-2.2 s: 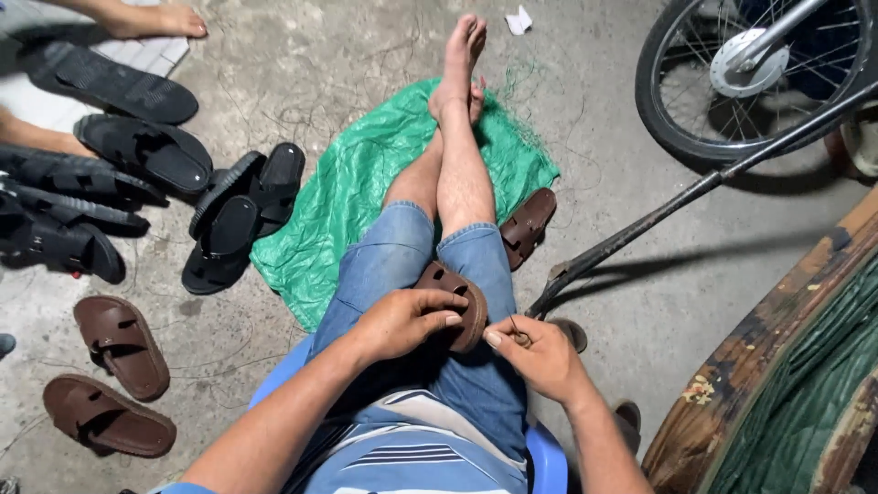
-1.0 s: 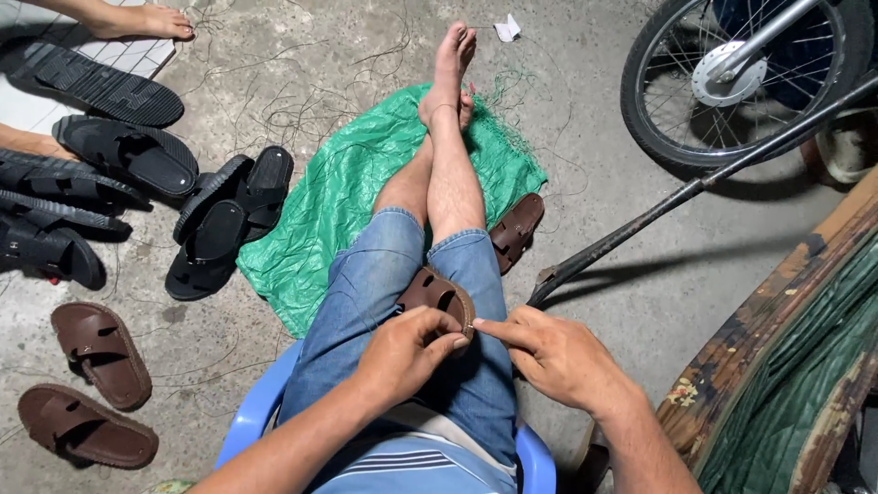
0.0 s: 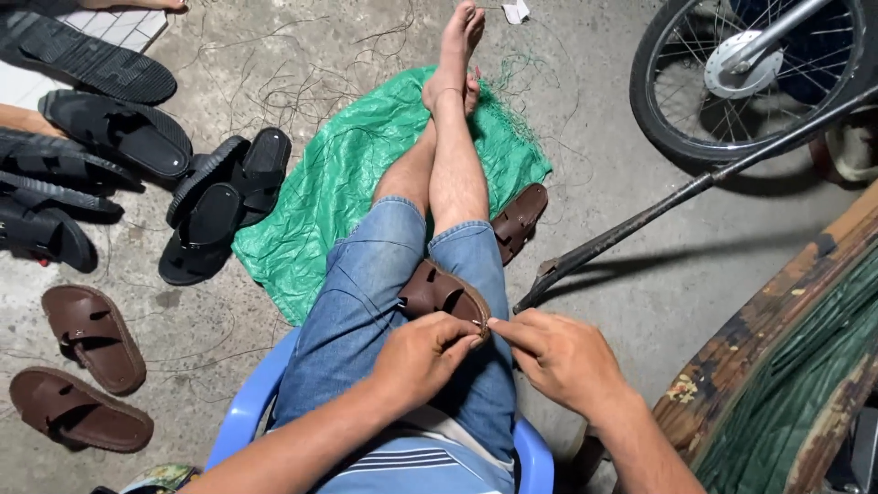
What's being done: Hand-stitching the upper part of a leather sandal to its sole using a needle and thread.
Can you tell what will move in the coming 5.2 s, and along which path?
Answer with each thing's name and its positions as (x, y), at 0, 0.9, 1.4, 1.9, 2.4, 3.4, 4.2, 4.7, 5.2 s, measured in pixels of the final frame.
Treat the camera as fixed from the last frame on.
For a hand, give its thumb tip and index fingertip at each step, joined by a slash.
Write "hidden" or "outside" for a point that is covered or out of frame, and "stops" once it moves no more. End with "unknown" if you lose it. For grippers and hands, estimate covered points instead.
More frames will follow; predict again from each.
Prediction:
brown leather sandal: (444, 298) (455, 306) (445, 304) (448, 304) (440, 306) (446, 307) (435, 270) (436, 289) (436, 277)
stitching awl with wooden handle: (491, 325) (551, 329) (531, 333) hidden hidden (526, 328) (509, 337) (482, 347) (458, 343)
thin dark thread: (373, 305) (447, 320) (488, 329) (467, 311) (462, 322) (478, 327) (462, 337) (452, 342) (442, 346)
left hand: (476, 343)/(476, 335) (478, 323)/(497, 313) (457, 337)/(479, 301) (449, 317)/(456, 295) (429, 336)/(439, 337) (459, 331)/(461, 301) (456, 362)/(455, 307) (239, 253)/(225, 225) (440, 353)/(437, 345)
right hand: (514, 344)/(491, 322) (575, 369)/(534, 328) (497, 333)/(496, 341) (486, 312)/(480, 307) (627, 307)/(627, 283) (489, 322)/(485, 324) (473, 338)/(481, 348) (509, 372)/(482, 334) (486, 374)/(458, 341)

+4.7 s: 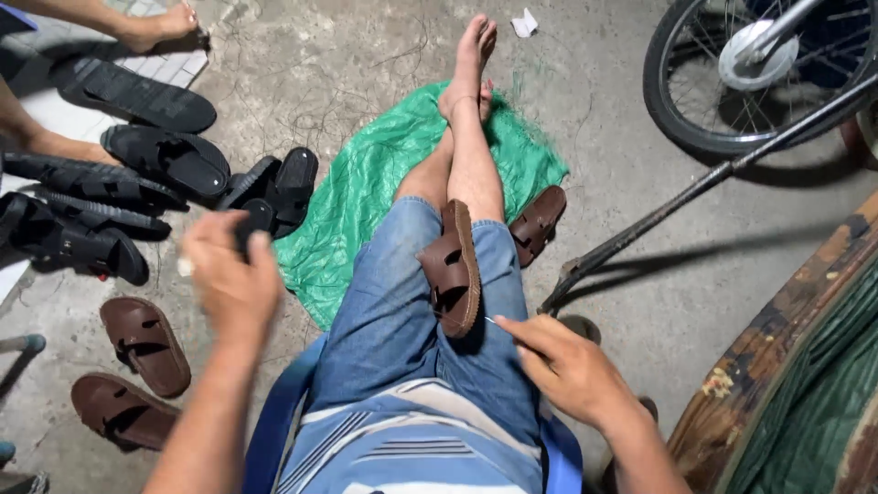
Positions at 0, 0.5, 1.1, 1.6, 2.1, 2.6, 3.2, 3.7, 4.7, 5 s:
brown leather sandal: (453, 269) (452, 260) (463, 258) (464, 254) (467, 249) (452, 251) (456, 261) stops
stitching awl with wooden handle: (498, 322) (475, 322) (500, 318) (499, 313) (502, 315) (541, 314) (479, 322) (485, 320) stops
thin dark thread: (470, 320) (460, 325) (396, 304) (394, 294) (396, 288) (386, 285) (378, 293) (387, 298) (386, 302) (385, 292)
left hand: (273, 239)/(260, 214) (458, 331)/(456, 324) (490, 326)/(487, 323) (490, 323)/(491, 319) (487, 317)/(492, 317) (479, 315)/(497, 300) (454, 327)/(448, 317) (462, 329)/(456, 322) (477, 332)/(469, 328) (466, 321)/(457, 308)
right hand: (525, 345)/(498, 310) (504, 350)/(476, 320) (525, 349)/(502, 314) (518, 328)/(498, 313) (516, 338)/(499, 312) (559, 348)/(533, 308) (508, 354)/(484, 320) (515, 349)/(489, 316) (508, 345)/(494, 317) (506, 339)/(490, 316)

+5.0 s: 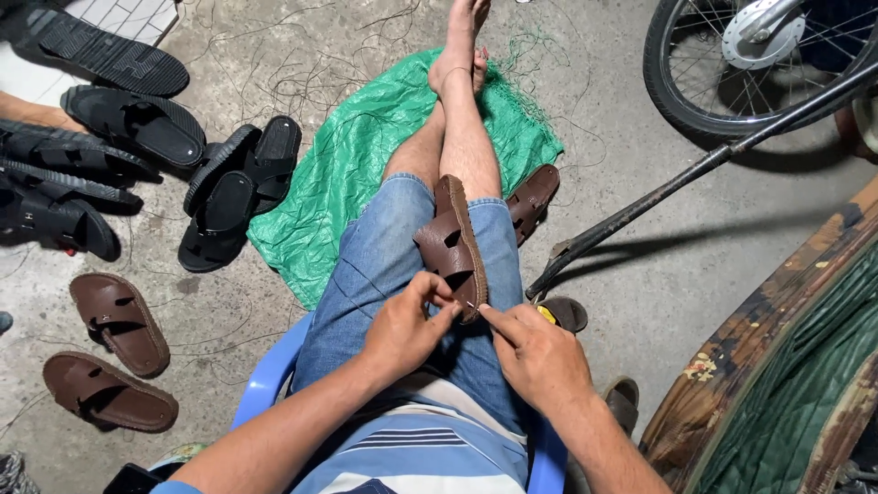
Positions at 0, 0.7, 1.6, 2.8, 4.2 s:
stitching awl with wooden handle: (479, 309) (479, 313) (514, 330) hidden (525, 316)
thin dark thread: (373, 281) (375, 278) (471, 330) (487, 324) (469, 304)
left hand: (457, 313)/(449, 299) (458, 322)/(481, 295) (443, 334)/(455, 289) (432, 324)/(440, 317) (377, 250)/(383, 240)
right hand: (498, 332)/(483, 307) (494, 340)/(481, 312) (484, 326)/(483, 333) (627, 331)/(610, 285) (524, 332)/(504, 301)

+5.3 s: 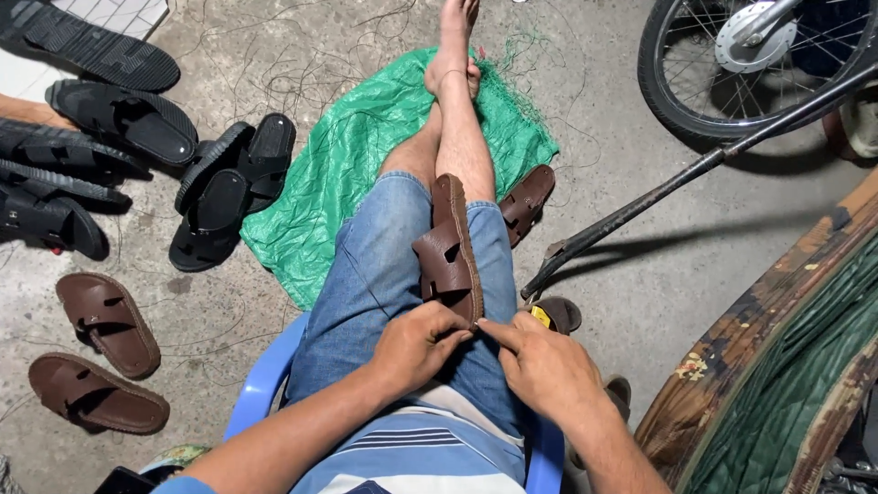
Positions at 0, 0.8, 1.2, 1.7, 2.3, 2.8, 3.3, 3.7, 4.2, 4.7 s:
stitching awl with wooden handle: (480, 324) (479, 320) (479, 316) (479, 320) (518, 334) (513, 325) (510, 334) (507, 337) (576, 338) (495, 331)
thin dark thread: (370, 288) (372, 286) (399, 264) (404, 260) (479, 318) (480, 313) (479, 326) (466, 322) (487, 312) (465, 325)
left hand: (468, 333)/(465, 327) (467, 327)/(468, 322) (437, 344)/(438, 345) (462, 327)/(473, 305) (455, 316)/(479, 300) (465, 338)/(478, 306) (469, 316)/(467, 316) (441, 333)/(441, 309) (435, 307)/(438, 307) (425, 327)/(421, 331)
right hand: (508, 348)/(481, 320) (498, 332)/(480, 319) (509, 346)/(482, 316) (499, 349)/(481, 316) (490, 328)/(483, 326) (490, 319)/(483, 314) (486, 335)/(486, 333) (489, 329)/(478, 329) (595, 294)/(595, 289) (480, 333)/(483, 303)

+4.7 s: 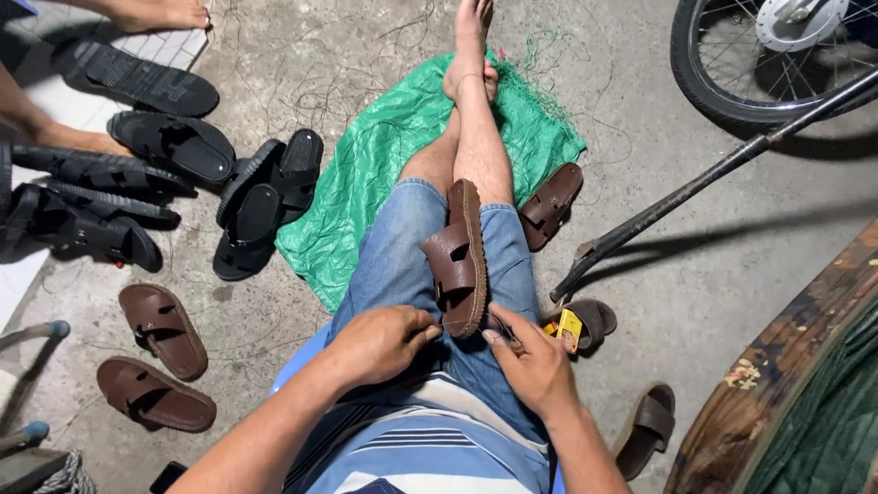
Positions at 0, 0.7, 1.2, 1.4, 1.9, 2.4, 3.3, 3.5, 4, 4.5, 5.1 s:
stitching awl with wooden handle: (509, 336) (513, 337) (517, 324) (488, 316) (481, 319) (486, 325) (481, 339) (481, 328) (473, 329) (522, 345) (536, 344)
thin dark thread: (477, 331) (474, 327) (445, 307) (433, 299) (402, 278) (390, 291) (399, 271) (393, 267) (399, 233) (489, 318) (498, 315)
left hand: (437, 333)/(435, 337) (456, 318)/(464, 309) (368, 243)/(370, 232) (370, 264)/(371, 249) (468, 334)/(460, 324) (478, 334)/(476, 331) (434, 366)/(429, 359) (464, 344)/(463, 349) (455, 335)/(457, 315) (453, 320)/(485, 308) (447, 345)/(466, 304)
right hand: (494, 338)/(496, 309) (486, 338)/(479, 334) (518, 339)/(498, 303) (514, 343)/(487, 318) (520, 344)/(480, 317) (512, 347)/(488, 320) (507, 367)/(485, 336) (504, 358)/(480, 324) (492, 363)/(474, 329) (497, 353)/(498, 318) (526, 318)/(518, 314)

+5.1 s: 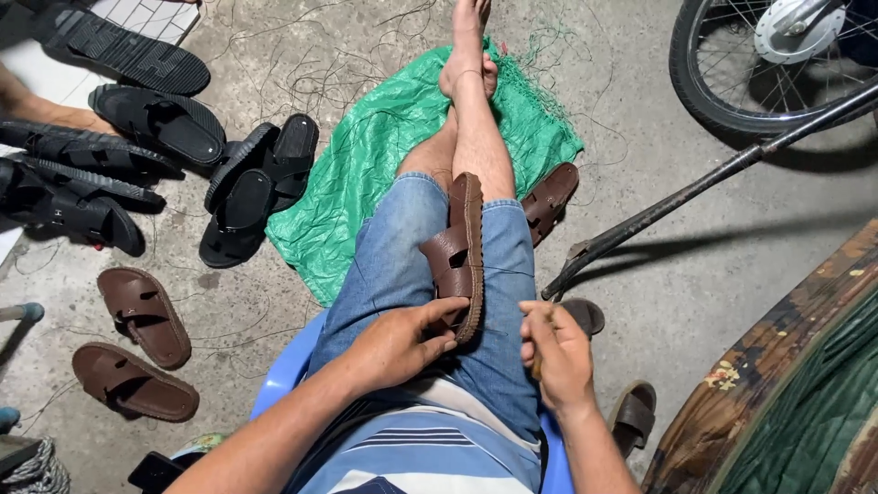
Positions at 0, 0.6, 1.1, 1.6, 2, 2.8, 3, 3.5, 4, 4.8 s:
stitching awl with wooden handle: (538, 343) (510, 356) (736, 334) (504, 339) (512, 335) (528, 320) (483, 314) (479, 322) (484, 324) (470, 338)
thin dark thread: (501, 313) (499, 269) (498, 312) (468, 326) (475, 330) (468, 328) (466, 327) (463, 326) (460, 332) (387, 312)
left hand: (450, 342)/(469, 301) (437, 349)/(452, 298) (251, 246)/(257, 246) (434, 339)/(446, 313) (449, 327)/(470, 338) (341, 276)/(360, 249) (287, 237)/(273, 221) (465, 336)/(460, 326) (475, 335)/(475, 331) (457, 356)/(457, 349)
right hand: (529, 317)/(520, 312) (491, 330)/(477, 334) (782, 293)/(772, 297) (483, 338)/(482, 321) (484, 335)/(480, 337) (528, 330)/(503, 300) (505, 339)/(483, 313) (514, 343)/(480, 320) (508, 349)/(486, 321) (490, 373)/(474, 339)

